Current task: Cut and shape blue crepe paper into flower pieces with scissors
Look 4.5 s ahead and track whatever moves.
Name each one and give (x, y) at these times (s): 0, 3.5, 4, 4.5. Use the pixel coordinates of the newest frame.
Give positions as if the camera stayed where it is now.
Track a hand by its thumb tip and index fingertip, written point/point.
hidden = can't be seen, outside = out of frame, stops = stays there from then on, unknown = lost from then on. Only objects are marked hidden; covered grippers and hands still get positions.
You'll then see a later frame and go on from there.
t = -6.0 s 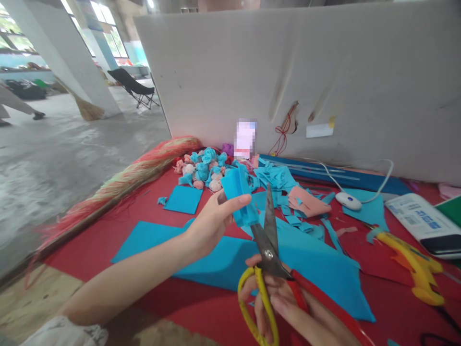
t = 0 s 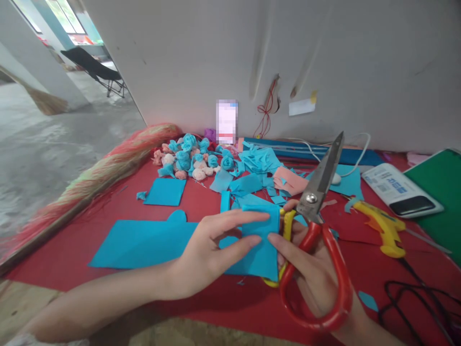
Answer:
scissors with red and yellow handles: (310, 207) hidden hidden (266, 242)
folded blue crepe paper piece: (258, 240) (230, 191) (235, 196) (236, 199)
left hand: (257, 240)/(272, 224) (244, 215)/(226, 160) (247, 222)/(233, 167) (248, 224)/(235, 170)

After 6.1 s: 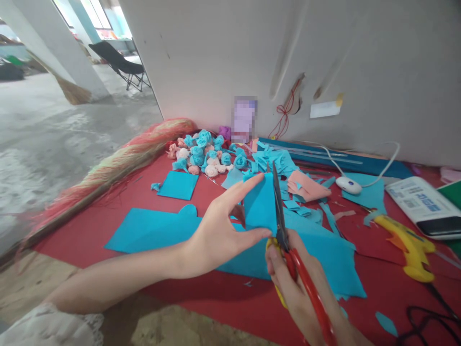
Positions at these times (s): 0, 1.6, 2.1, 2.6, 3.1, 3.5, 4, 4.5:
scissors with red and yellow handles: (284, 244) hidden (288, 236) (284, 229) (279, 220) stops
folded blue crepe paper piece: (260, 203) (252, 207) (267, 222) (280, 254) (282, 256) (278, 245) (272, 244) (281, 251)
left hand: (271, 231)/(261, 175) (253, 194)/(257, 168) (257, 234)/(253, 248) (255, 244)/(282, 267) (280, 269)/(277, 264) (283, 254)/(268, 239) (283, 253)/(266, 246) (279, 230)/(264, 241)

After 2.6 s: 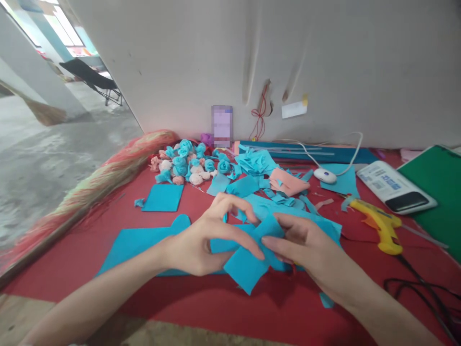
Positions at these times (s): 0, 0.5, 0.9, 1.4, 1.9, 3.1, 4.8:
scissors with red and yellow handles: (260, 227) (251, 220) (251, 220) (251, 220) (251, 220) (251, 220) (264, 211)
folded blue crepe paper piece: (254, 252) (257, 253) (252, 244) (245, 243) (254, 249) (251, 220) (216, 176)
left hand: (233, 246)/(256, 265) (254, 266)/(251, 262) (256, 252)/(242, 239) (256, 251)/(240, 247) (250, 230)/(239, 242) (250, 227)/(249, 209) (214, 180)/(214, 168)
right hand: (258, 240)/(258, 237) (257, 243)/(255, 248) (261, 241)/(249, 247) (259, 243)/(253, 247) (262, 235)/(258, 239) (259, 226)/(254, 214) (257, 219)/(257, 211)

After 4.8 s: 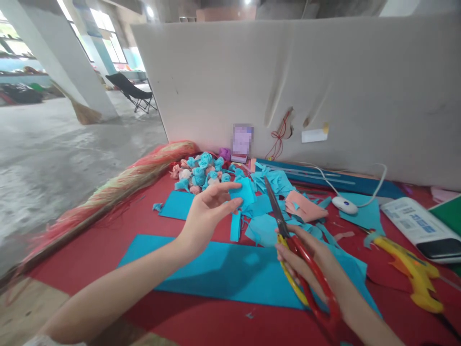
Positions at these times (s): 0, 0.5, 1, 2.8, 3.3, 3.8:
scissors with red and yellow handles: (285, 235) (275, 265) (276, 265) hidden hidden (270, 268)
folded blue crepe paper piece: (243, 195) (246, 199) (253, 215) (255, 225) (256, 231) (256, 229)
left hand: (241, 198)/(241, 187) (246, 205)/(244, 192) (261, 227)/(257, 213) (260, 230)/(253, 252) stops
right hand: (277, 243)/(275, 234) (277, 277)/(263, 257) (275, 275)/(264, 259) unknown

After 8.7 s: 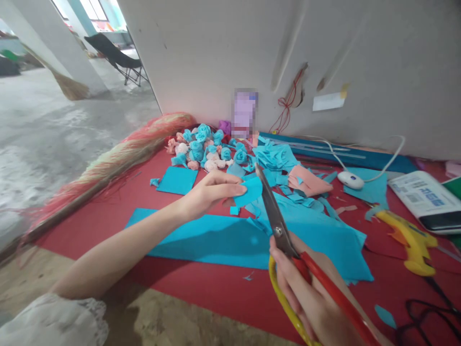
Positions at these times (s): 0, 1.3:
scissors with red and yellow handles: (284, 242) (328, 200)
folded blue crepe paper piece: (249, 191) (285, 255)
left hand: (248, 191)/(222, 202) (285, 251)/(274, 262)
right hand: (262, 249)/(267, 259) (295, 249)/(296, 247)

